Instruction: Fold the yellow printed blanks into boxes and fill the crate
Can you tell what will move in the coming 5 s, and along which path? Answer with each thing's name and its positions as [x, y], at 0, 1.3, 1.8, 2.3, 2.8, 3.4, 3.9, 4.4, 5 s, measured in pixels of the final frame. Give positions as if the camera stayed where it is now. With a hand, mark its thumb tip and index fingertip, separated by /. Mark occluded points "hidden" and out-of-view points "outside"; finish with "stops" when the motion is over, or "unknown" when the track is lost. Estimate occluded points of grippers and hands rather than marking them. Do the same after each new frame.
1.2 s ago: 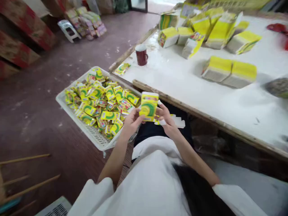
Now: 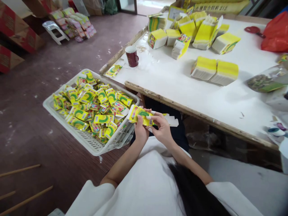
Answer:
yellow printed carton: [141, 116] [145, 115] [155, 111] [160, 116] [162, 120] [157, 120] [158, 123] hidden hidden
yellow printed carton: [167, 120] [167, 120] [167, 120] hidden hidden hidden hidden [157, 119] [157, 115]
left hand: [141, 115]/[145, 110] [134, 110]/[149, 111] [147, 109]/[140, 103] [166, 131]/[159, 111] [160, 128]/[161, 117] [157, 126]/[155, 115] [158, 131]/[157, 119] [120, 109]/[128, 107] [139, 111]/[140, 111]
right hand: [147, 125]/[147, 118] [151, 131]/[157, 122] [170, 115]/[165, 114] [164, 119]/[162, 108] [159, 116]/[153, 111] [157, 122]/[161, 105] [161, 130]/[156, 127] [165, 123]/[166, 119] [164, 123]/[166, 121]

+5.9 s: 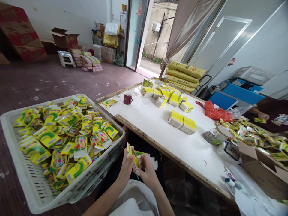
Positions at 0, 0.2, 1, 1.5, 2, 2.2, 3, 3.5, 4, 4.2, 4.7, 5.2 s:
yellow printed carton: [133, 156] [131, 157] [141, 157] [146, 159] [144, 158] [142, 155] [138, 153] [36, 149] [48, 156] stops
yellow printed carton: [145, 157] [145, 157] hidden hidden hidden hidden hidden [141, 158] [143, 151] [134, 154] [133, 153] [140, 156]
right hand: [133, 170]/[137, 162] [131, 172]/[132, 162] [148, 161]/[142, 160] [146, 154]/[140, 149] [147, 156]/[149, 144] [148, 158]/[148, 146] [144, 155]/[148, 143] [147, 167]/[146, 161] [145, 161]/[148, 160] [137, 165]/[142, 162] [134, 168]/[138, 161] [147, 161]/[143, 162]

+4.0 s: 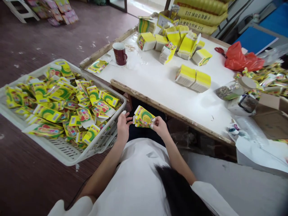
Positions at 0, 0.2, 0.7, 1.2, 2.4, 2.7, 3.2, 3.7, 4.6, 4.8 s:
yellow printed carton: [145, 116] [135, 121] [135, 119] [142, 122] [144, 122] [142, 123] [94, 102] [75, 100] stops
yellow printed carton: [140, 123] [140, 123] [140, 123] [140, 123] hidden hidden [143, 121] [145, 121] [133, 122] [140, 120]
left hand: [124, 115]/[126, 114] [130, 117]/[138, 113] [129, 116]/[134, 115] [141, 129]/[131, 108] [144, 130]/[142, 118] [142, 131]/[141, 119] [109, 113]/[110, 106] [143, 124]/[138, 117] [125, 122]/[136, 114] [138, 122]/[134, 115]
right hand: [149, 124]/[152, 123] [141, 129]/[145, 125] [138, 131]/[141, 125] [151, 124]/[146, 125] [148, 125]/[143, 114] [147, 128]/[142, 125] [149, 127]/[150, 122] [152, 128]/[151, 125] [137, 132]/[141, 127] [146, 124]/[146, 122]

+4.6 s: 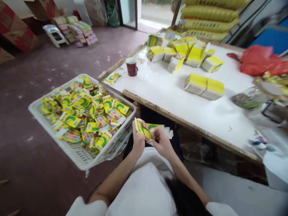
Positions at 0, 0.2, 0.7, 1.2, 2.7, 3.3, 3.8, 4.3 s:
yellow printed carton: [144, 130] [151, 128] [152, 129] [155, 131] [151, 132] stops
left hand: [137, 129]/[146, 121] [149, 130]/[145, 123] [149, 136]/[143, 116] [156, 143]/[153, 128] [152, 141]/[152, 129] [150, 143]/[151, 131] [151, 142]/[150, 127] [150, 143]/[151, 129]
right hand: [148, 139]/[152, 134] [156, 132]/[156, 130] [163, 132]/[157, 136] unknown

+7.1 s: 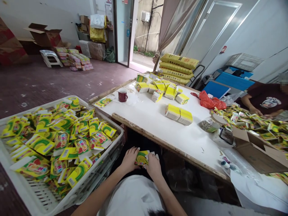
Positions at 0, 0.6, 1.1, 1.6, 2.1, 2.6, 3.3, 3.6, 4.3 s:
yellow printed carton: [143, 158] [143, 158] [134, 150] [137, 151] [141, 148] [136, 149] [134, 146] [127, 153] [131, 151]
left hand: [139, 170]/[141, 150] [141, 169]/[139, 148] [127, 147]/[136, 142] unknown
right hand: [146, 166]/[147, 158] [147, 167]/[147, 160] [140, 161]/[144, 158] [139, 160]/[142, 154] [147, 154]/[147, 156] [142, 155]/[142, 157] [139, 152]/[142, 153] [133, 159]/[133, 159] [140, 155]/[144, 145]

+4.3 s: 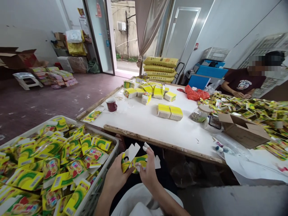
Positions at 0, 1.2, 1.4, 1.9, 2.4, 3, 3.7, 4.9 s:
yellow printed carton: [129, 160] [136, 162] [134, 161] [139, 168] [135, 163] [126, 156] [77, 160] [77, 160]
yellow printed carton: [145, 162] [145, 162] [145, 162] [145, 162] [145, 162] [145, 162] [141, 162] [129, 164]
left hand: [132, 166]/[127, 154] [132, 168]/[130, 157] [133, 167]/[128, 156] [139, 177]/[138, 162] [134, 170]/[131, 158] [125, 163]/[118, 154] [139, 169]/[136, 161] [124, 159]/[131, 158]
right hand: [138, 162]/[141, 151] [138, 161]/[139, 164] [140, 161]/[138, 164] [137, 162]/[131, 156] [141, 164]/[135, 153] [142, 167]/[143, 149] [149, 171]/[147, 164] [133, 183]/[137, 171]

